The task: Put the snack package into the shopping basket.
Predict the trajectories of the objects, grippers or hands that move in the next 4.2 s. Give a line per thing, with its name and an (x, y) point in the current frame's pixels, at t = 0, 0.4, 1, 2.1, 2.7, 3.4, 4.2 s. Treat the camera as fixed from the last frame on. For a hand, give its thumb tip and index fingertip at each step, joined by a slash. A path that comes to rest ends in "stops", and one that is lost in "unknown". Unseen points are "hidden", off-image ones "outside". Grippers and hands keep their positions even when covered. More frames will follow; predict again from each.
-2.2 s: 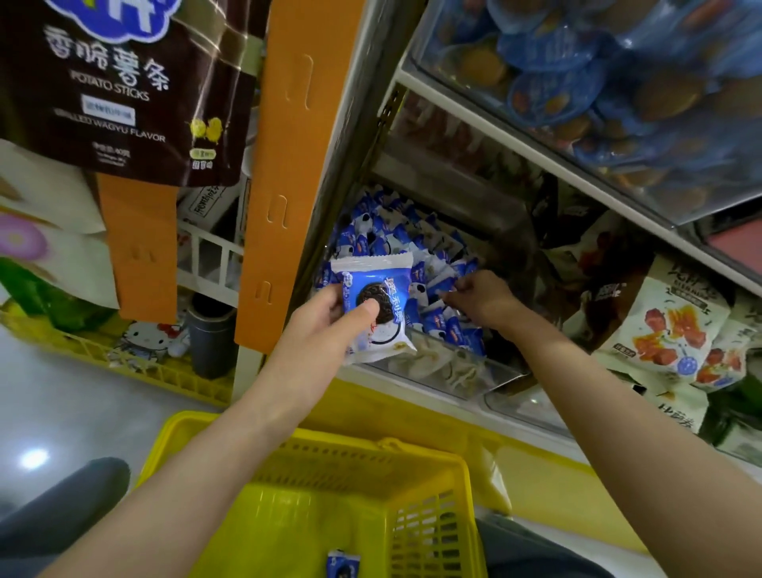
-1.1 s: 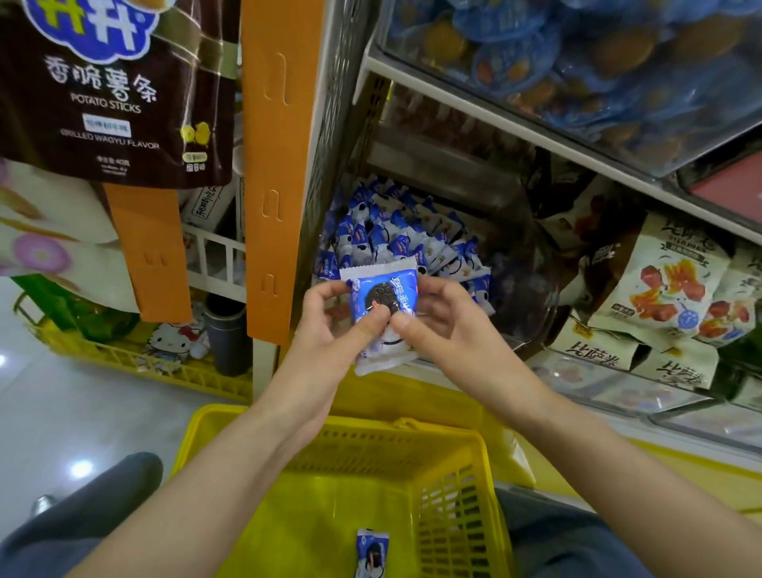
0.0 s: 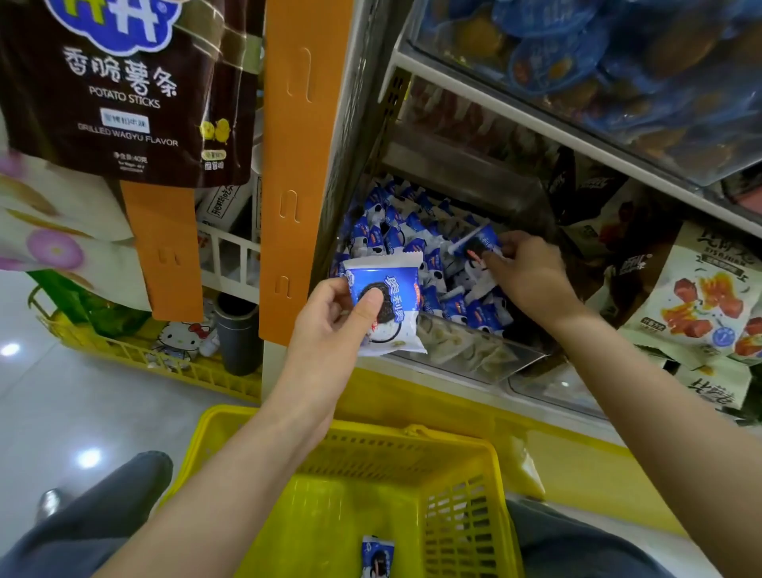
blue and white Oreo packet: (479, 250) (462, 267) hidden hidden hidden hidden hidden
blue and white Oreo packet: (386, 304) (382, 297) (395, 311) (414, 429) (408, 428) (410, 480) (421, 401)
left hand: (376, 292)/(379, 278) (371, 282)/(371, 267) (383, 295)/(385, 284) (418, 388)/(418, 400) (397, 397)/(410, 412) (411, 421)/(407, 443) (410, 404)/(422, 394)
right hand: (485, 247)/(491, 235) (453, 271)/(458, 254) (458, 244)/(452, 246) (430, 390)/(429, 400) (414, 446)/(431, 399) (422, 442)/(425, 443) (429, 438)/(432, 417)

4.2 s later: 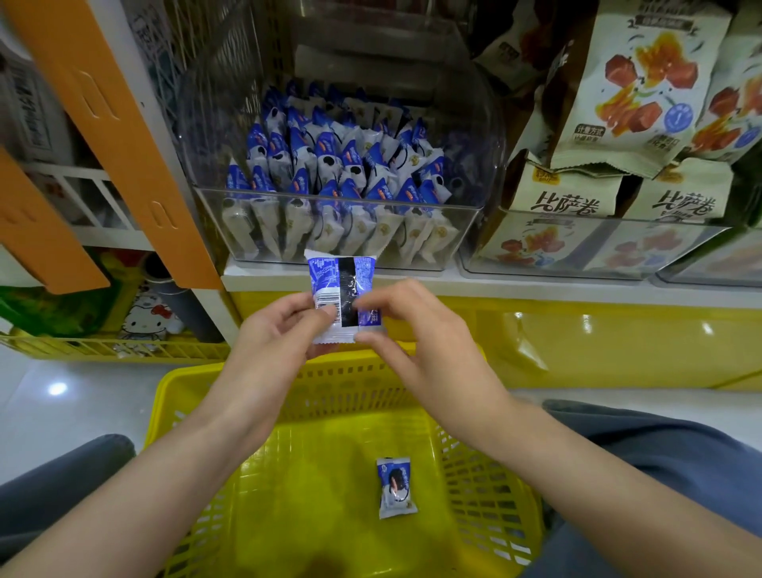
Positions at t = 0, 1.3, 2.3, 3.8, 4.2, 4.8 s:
blue and white Oreo packet: (343, 297) (360, 329) (360, 338) (281, 178) (255, 145) (243, 150)
left hand: (334, 305)/(349, 292) (340, 339)/(350, 288) (345, 330)/(350, 297) (284, 171)/(289, 161) (255, 135)/(256, 121) (243, 142)/(240, 128)
right hand: (355, 331)/(355, 308) (346, 334)/(358, 324) (345, 347)/(359, 322) (397, 131)/(391, 135) (429, 160)/(422, 156) (424, 162)/(422, 140)

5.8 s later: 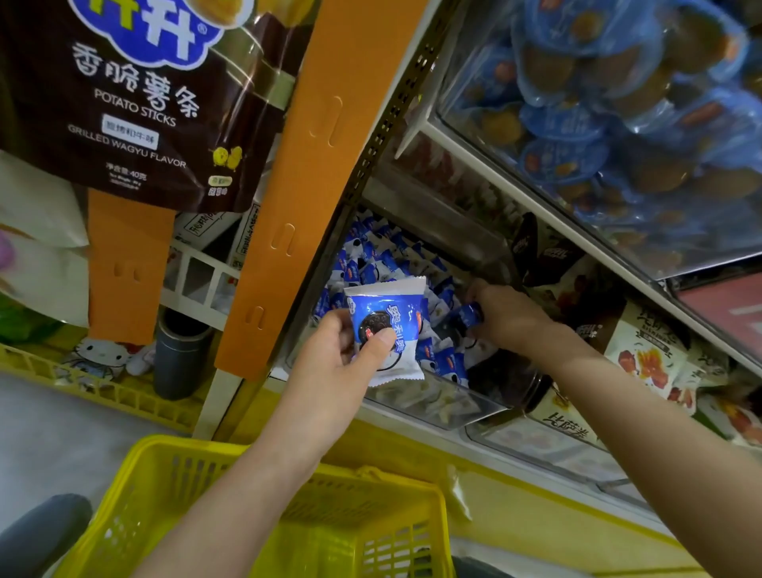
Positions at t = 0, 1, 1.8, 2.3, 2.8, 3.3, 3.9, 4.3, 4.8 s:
blue and white Oreo packet: (388, 330) (417, 362) (454, 320) (442, 322) hidden hidden hidden hidden hidden
blue and white Oreo packet: (464, 324) hidden (384, 333) (384, 335) (387, 339) (385, 337) (400, 344) (417, 398) (385, 468)
left hand: (394, 327)/(390, 309) (443, 392)/(408, 321) (389, 335)/(369, 292) (391, 334)/(367, 293) (395, 339)/(371, 298) (393, 337)/(372, 297) (404, 337)/(386, 310) (420, 387)/(416, 359) (393, 413)/(385, 437)
right hand: (470, 327)/(467, 292) (421, 356)/(409, 351) (460, 316)/(466, 314) (431, 323)/(443, 326) (454, 297)/(456, 295) (443, 310)/(450, 307) (450, 258)/(436, 256) (417, 370)/(416, 362) (401, 429)/(398, 435)

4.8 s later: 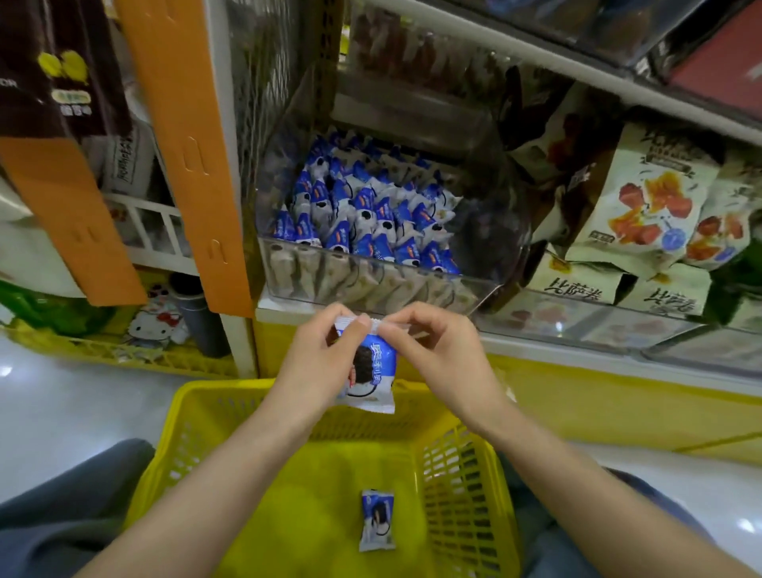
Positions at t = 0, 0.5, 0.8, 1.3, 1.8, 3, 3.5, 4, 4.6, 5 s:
blue and white Oreo packet: (369, 365) (384, 322) (370, 371) (383, 417) (362, 360) (368, 389) (370, 395) (366, 363) (371, 344) (455, 197)
left hand: (368, 312)/(365, 337) (368, 325)/(364, 306) (359, 340)/(365, 352) (387, 366)/(384, 387) (361, 336)/(387, 349) (346, 380)/(349, 363) (361, 370)/(357, 368) (353, 337)/(372, 344) (369, 342)/(373, 316) (367, 251)/(366, 209)
right hand: (379, 326)/(376, 332) (419, 323)/(426, 318) (366, 392)/(375, 352) (386, 377)/(391, 377) (380, 386)/(382, 382) (349, 402)/(363, 377) (353, 404)/(363, 376) (375, 370)/(374, 332) (382, 353)/(381, 335) (458, 201)/(467, 188)

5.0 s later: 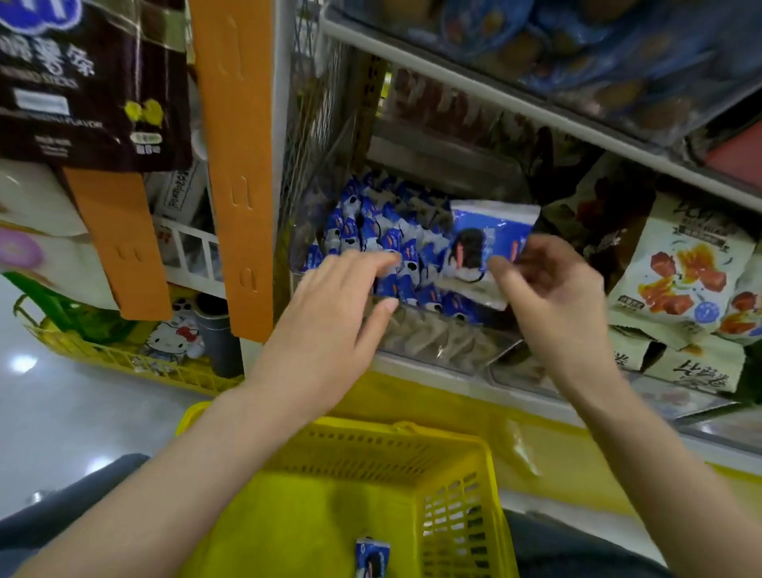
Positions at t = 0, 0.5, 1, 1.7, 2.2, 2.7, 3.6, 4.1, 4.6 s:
blue and white Oreo packet: (485, 251) (476, 251) (466, 255) hidden hidden hidden hidden hidden hidden
blue and white Oreo packet: hidden hidden hidden hidden (349, 187) (373, 259) (385, 432) (400, 395) (408, 465)
left hand: (395, 296)/(398, 256) (370, 301)/(368, 305) (370, 290)/(374, 296) (359, 290)/(358, 300) (359, 289)/(356, 300) (353, 301)/(361, 319) (384, 385)/(386, 393) (355, 390)/(361, 359) (393, 405)/(394, 420)
right hand: (488, 256)/(497, 245) (483, 255)/(488, 242) (468, 261)/(476, 259) (365, 192)/(369, 197) (359, 184)/(361, 194) (408, 259)/(413, 259) (392, 381)/(387, 389) (412, 382)/(420, 376) (401, 420)/(398, 420)

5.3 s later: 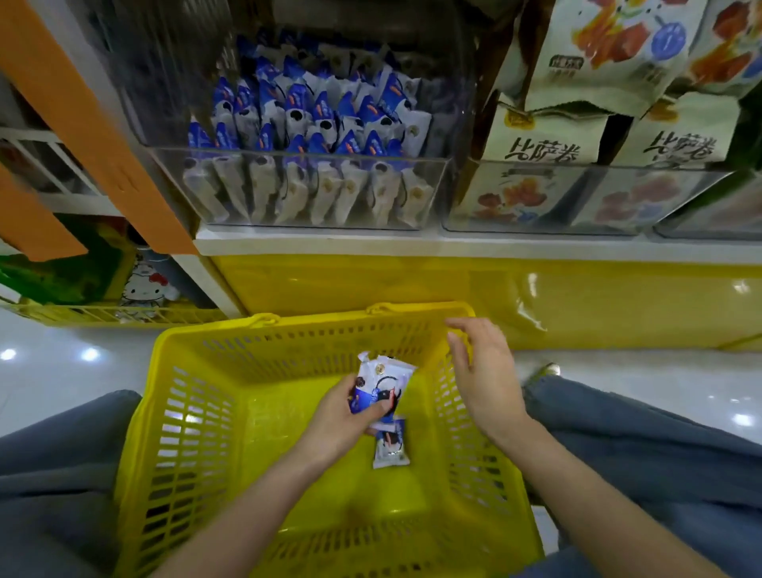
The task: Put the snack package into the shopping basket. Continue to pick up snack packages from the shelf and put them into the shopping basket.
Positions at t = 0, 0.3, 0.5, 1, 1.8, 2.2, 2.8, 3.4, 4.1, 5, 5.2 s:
blue and white Oreo packet: (380, 389) (356, 418) (351, 435) (350, 431) (343, 430) stops
blue and white Oreo packet: hidden hidden hidden hidden hidden (262, 66) outside (272, 286) (302, 313) (290, 332) (297, 341)
left hand: (387, 403)/(381, 387) (361, 427)/(342, 412) (352, 442)/(335, 426) (348, 407)/(341, 389) (231, 182)/(236, 147) (223, 175)/(236, 157) (225, 157)/(236, 121) (265, 251)/(277, 247) (290, 260)/(314, 266) (277, 293)/(284, 303) (295, 295)/(293, 294)
right hand: (447, 333)/(440, 324) (477, 344)/(476, 338) (476, 342)/(473, 335) (476, 342)/(474, 334) (277, 57)/(270, 35) (252, 56)/(282, 82) outside (286, 251)/(272, 246) (296, 271)/(294, 273) (285, 321)/(282, 306) (292, 301)/(290, 307)

